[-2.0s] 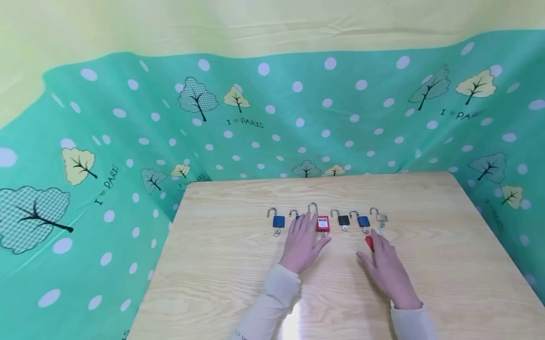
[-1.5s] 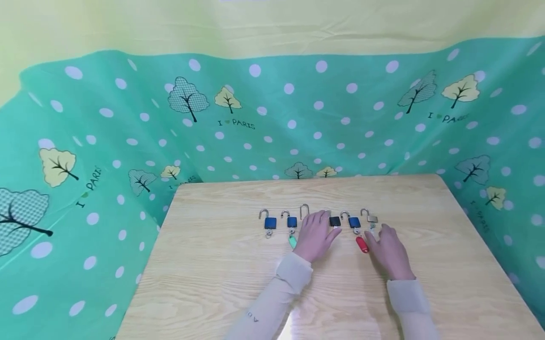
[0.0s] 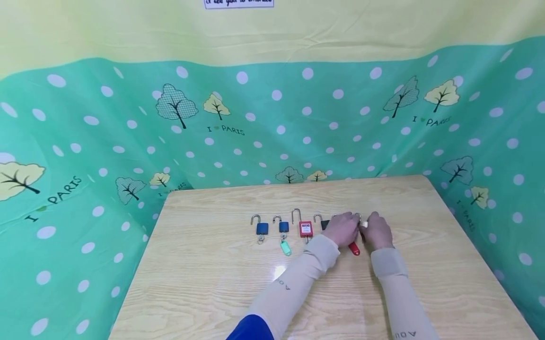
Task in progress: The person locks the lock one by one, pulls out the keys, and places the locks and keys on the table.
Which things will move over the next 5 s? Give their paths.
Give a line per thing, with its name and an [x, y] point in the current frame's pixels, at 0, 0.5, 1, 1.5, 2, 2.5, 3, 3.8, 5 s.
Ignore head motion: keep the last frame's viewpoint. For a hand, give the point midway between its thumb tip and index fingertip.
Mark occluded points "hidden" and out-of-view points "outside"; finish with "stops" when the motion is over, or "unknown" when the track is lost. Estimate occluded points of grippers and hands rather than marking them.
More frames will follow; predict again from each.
silver padlock: [364, 223] [364, 221] [359, 221] [346, 223] [340, 228] [336, 228] [333, 229] stops
left hand: [357, 227] [361, 229] [356, 220] [344, 213] [338, 217] [338, 217] [332, 221] [332, 224] [327, 226]
right hand: [364, 227] [364, 228] [357, 226] [345, 228] [337, 232] [333, 231] stops

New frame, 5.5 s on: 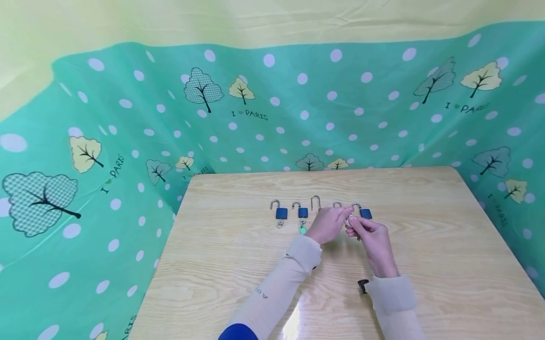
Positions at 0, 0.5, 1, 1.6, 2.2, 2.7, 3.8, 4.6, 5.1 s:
silver padlock: [351, 219] [348, 215] [354, 215] [373, 214] [375, 218] [370, 210] [387, 217] [389, 213] [384, 211]
small silver keys: hidden hidden hidden [377, 221] [376, 225] [390, 239] [389, 235] stops
left hand: [349, 216] [343, 211] [350, 213] [375, 217] [375, 219] [372, 212] [388, 221] [388, 216] [376, 202]
right hand: [349, 219] [352, 221] [358, 221] [376, 221] [376, 227] [390, 240] [391, 239] [391, 233] [394, 226]

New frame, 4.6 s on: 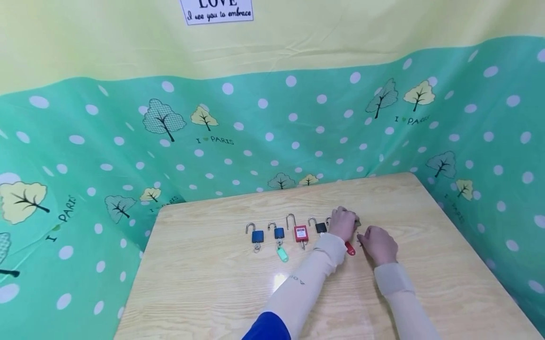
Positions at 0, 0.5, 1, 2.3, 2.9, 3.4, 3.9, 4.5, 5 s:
key with red tag: [350, 248] [350, 248] [350, 248] [350, 248] [346, 245] [332, 241] [329, 247] [331, 249] [334, 247]
left hand: [358, 224] [345, 211] [332, 218] unknown
right hand: [362, 241] [363, 233] [351, 231] [342, 230] [342, 225] [336, 230] [329, 230] stops

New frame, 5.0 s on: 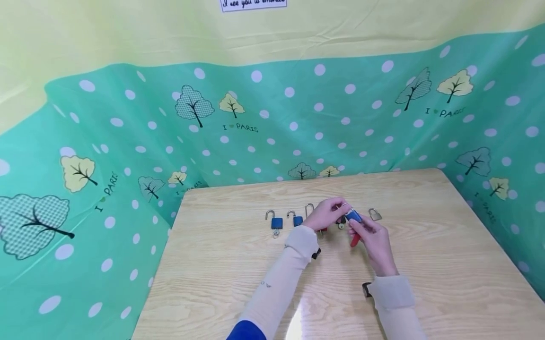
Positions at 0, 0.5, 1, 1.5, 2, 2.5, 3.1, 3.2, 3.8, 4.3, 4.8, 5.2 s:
key with red tag: [355, 238] [355, 238] [356, 237] [355, 234] [352, 235] [367, 237] [368, 232] [368, 232] [375, 227] [371, 233] stops
left hand: [349, 211] [344, 211] [345, 212] [344, 210] [347, 213] [348, 210] [359, 215] [359, 215] [354, 212] [358, 219] stops
right hand: [351, 220] [351, 217] [352, 215] [351, 214] [350, 217] [356, 223] [362, 222] [362, 223] [369, 231] [369, 239] stops

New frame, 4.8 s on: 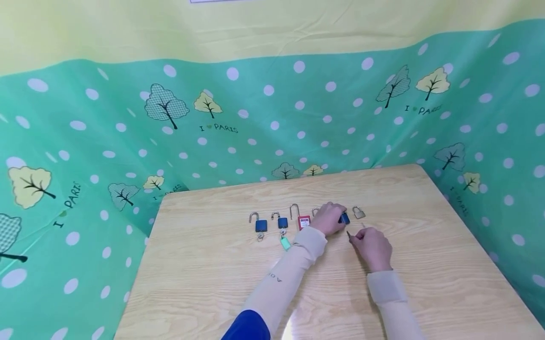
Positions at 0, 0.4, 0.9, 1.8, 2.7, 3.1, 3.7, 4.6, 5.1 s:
key with red tag: [350, 236] [351, 238] [366, 256] stops
black padlock: hidden hidden hidden [325, 219] [324, 221] [321, 218] [318, 210] [320, 210] [318, 215]
left hand: [344, 218] [346, 218] [330, 205] [318, 213] [316, 214] [315, 211] [315, 196] [320, 201] [317, 205]
right hand: [351, 241] [354, 242] [355, 243] [325, 223] [322, 227] [320, 220] [315, 214] stops

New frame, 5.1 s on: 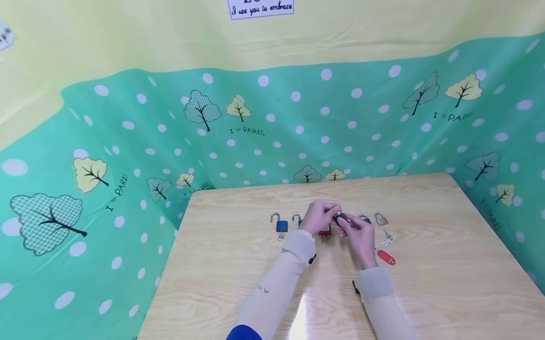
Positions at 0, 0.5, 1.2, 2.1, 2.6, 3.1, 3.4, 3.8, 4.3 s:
black padlock: [340, 217] [339, 216] [338, 217] [339, 216] [343, 216] [352, 216] [351, 217] [346, 209] [349, 220]
silver key: hidden hidden hidden hidden [349, 224] [356, 225] [354, 227] [356, 226] [355, 239]
left hand: [339, 208] [338, 206] [333, 211] [337, 212] [340, 211] [350, 214] [350, 216] [346, 211] [347, 219]
right hand: [339, 216] [338, 225] [340, 226] [339, 225] [346, 224] [355, 223] [353, 224] [357, 228] [355, 242]

